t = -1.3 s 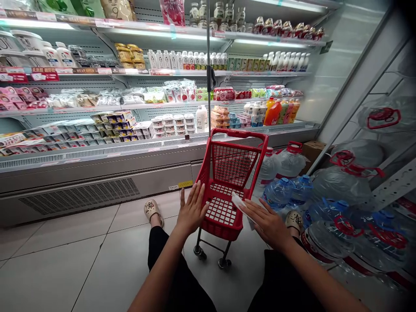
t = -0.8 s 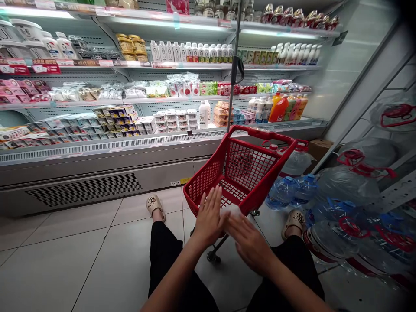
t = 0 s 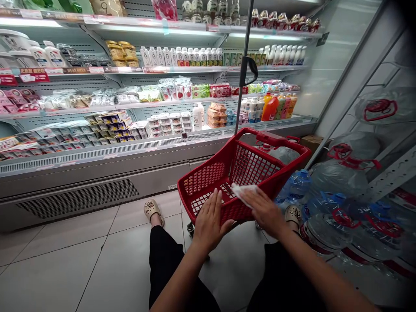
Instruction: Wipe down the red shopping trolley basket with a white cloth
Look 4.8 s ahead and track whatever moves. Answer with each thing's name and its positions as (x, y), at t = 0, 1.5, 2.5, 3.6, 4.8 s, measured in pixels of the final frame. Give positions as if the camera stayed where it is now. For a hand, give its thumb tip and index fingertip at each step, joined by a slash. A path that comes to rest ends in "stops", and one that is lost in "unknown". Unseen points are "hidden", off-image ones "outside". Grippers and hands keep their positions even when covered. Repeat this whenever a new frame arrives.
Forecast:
small red shopping trolley: (235, 184) (233, 184) (231, 182) (224, 174) (232, 173)
white cloth: (243, 190) (295, 169) (280, 165) (227, 190) (253, 203)
left hand: (234, 221)/(222, 193) (230, 206)/(225, 185) (234, 205)/(230, 184) (222, 214)/(222, 191) (242, 216)/(244, 194)
right hand: (255, 208)/(240, 194) (295, 186)/(286, 167) (278, 184)/(271, 166) (229, 209)/(216, 192) (256, 226)/(247, 206)

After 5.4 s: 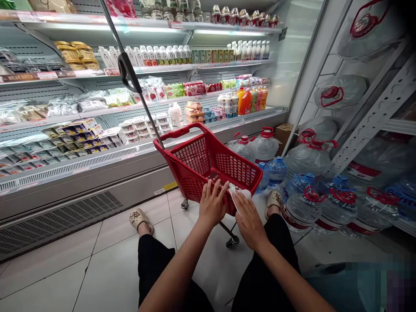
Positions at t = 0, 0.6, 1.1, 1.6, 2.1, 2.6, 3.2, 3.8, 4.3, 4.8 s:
small red shopping trolley: (208, 170) (204, 171) (208, 180) (208, 180) (209, 178) (210, 180) (207, 179) (201, 180) (195, 180) (197, 180)
white cloth: (239, 193) (243, 189) (264, 188) (219, 184) (218, 185) (256, 185) (247, 188) (226, 196) (241, 193) (233, 205)
left hand: (225, 205)/(228, 184) (215, 197)/(218, 178) (195, 190)/(199, 175) (203, 197)/(208, 176) (207, 195)/(210, 175) (206, 198)/(209, 177) (199, 197)/(204, 175) (213, 193)/(207, 176) (208, 198)/(198, 182) (207, 198)/(204, 182)
right hand: (239, 214)/(234, 195) (237, 206)/(234, 185) (268, 207)/(268, 188) (221, 201)/(214, 183) (220, 201)/(212, 183) (262, 195)/(254, 182) (255, 201)/(247, 185) (236, 217)/(227, 198) (254, 212)/(240, 198) (243, 223)/(229, 209)

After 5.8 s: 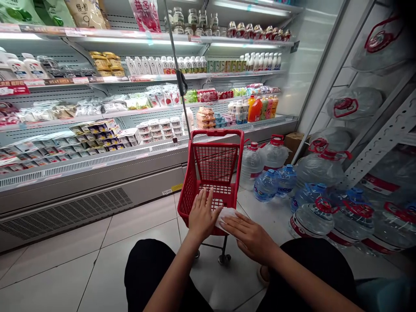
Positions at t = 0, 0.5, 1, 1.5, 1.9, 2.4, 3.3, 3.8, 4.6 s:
small red shopping trolley: (212, 182) (215, 182) (218, 184) (225, 186) (224, 184) (225, 184) (229, 185) (230, 187) (228, 183)
white cloth: (226, 217) (221, 197) (249, 172) (234, 184) (282, 163) (267, 168) (215, 206) (179, 209) (216, 195)
left hand: (220, 206)/(213, 188) (215, 211)/(205, 189) (203, 209)/(194, 188) (223, 208)/(219, 188) (221, 207)/(218, 188) (221, 207)/(217, 188) (224, 219)/(217, 195) (178, 211)/(177, 214) (224, 206)/(230, 190)
right hand: (241, 238)/(220, 224) (232, 213)/(217, 200) (258, 188)/(247, 174) (244, 201)/(232, 187) (283, 181)/(276, 164) (276, 183)/(265, 168) (226, 213)/(213, 207) (234, 208)/(228, 191) (232, 205)/(226, 186)

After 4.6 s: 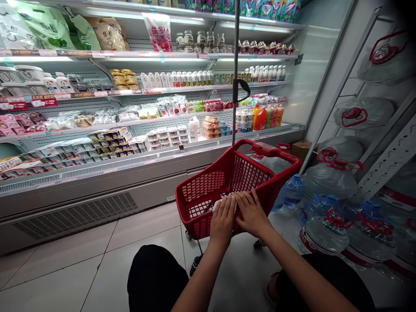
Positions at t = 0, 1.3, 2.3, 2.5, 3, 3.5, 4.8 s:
white cloth: (221, 203) (202, 209) (203, 205) (182, 208) (193, 216) (206, 216) (215, 203)
left hand: (229, 214)/(235, 198) (203, 222)/(213, 204) (205, 220)/(215, 204) (182, 226)/(189, 207) (195, 228)/(203, 211) (212, 227)/(221, 216) (225, 214)/(227, 215)
right hand: (237, 213)/(230, 193) (239, 212)/(232, 192) (237, 215)/(229, 194) (234, 216)/(226, 194) (240, 204)/(233, 187) (227, 218)/(226, 200) (241, 214)/(241, 196)

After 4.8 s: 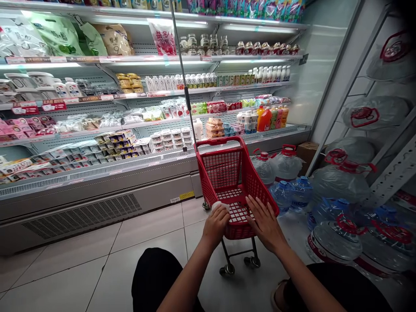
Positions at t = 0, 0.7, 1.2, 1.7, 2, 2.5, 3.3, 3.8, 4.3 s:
small red shopping trolley: (231, 191) (232, 190) (228, 196) (227, 197) (226, 197) (229, 196) (230, 198) (222, 196) (220, 189)
white cloth: (219, 206) (251, 223) (230, 203) (189, 180) (231, 204) (201, 185) (213, 193) (211, 210) (213, 216)
left hand: (230, 217)/(232, 218) (264, 243)/(271, 233) (236, 219)/(242, 206) (191, 193)/(199, 180) (233, 220)/(242, 207) (201, 199)/(211, 186) (211, 210)/(221, 196) (207, 227)/(218, 215) (223, 233)/(228, 214)
right hand: (247, 218)/(247, 199) (261, 213)/(263, 195) (244, 214)/(250, 194) (251, 215)/(255, 195) (249, 217)/(251, 197) (234, 225)/(242, 202) (256, 218)/(255, 201) (242, 225)/(239, 204) (231, 232)/(232, 207)

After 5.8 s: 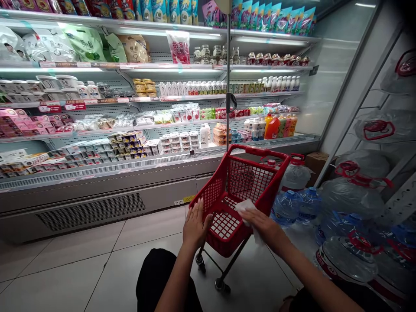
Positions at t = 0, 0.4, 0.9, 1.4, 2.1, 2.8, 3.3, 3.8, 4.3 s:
small red shopping trolley: (238, 199) (246, 200) (259, 202) (259, 204) (252, 202) (245, 201) (244, 200) (243, 200) (241, 197)
white cloth: (246, 209) (244, 216) (263, 207) (309, 193) (301, 190) (297, 184) (277, 192) (253, 199) (269, 188)
left hand: (210, 215)/(204, 200) (239, 225)/(226, 202) (238, 221)/(231, 202) (237, 219)/(235, 201) (232, 218)/(229, 200) (228, 218)/(226, 200) (229, 216)/(226, 199) (237, 220)/(230, 201) (233, 223)/(228, 203)
right hand: (252, 223)/(239, 216) (247, 228)/(231, 218) (273, 219)/(258, 205) (319, 209)/(303, 190) (312, 207)/(296, 188) (305, 200)/(292, 182) (292, 207)/(273, 191) (261, 216)/(247, 199) (282, 197)/(270, 184)

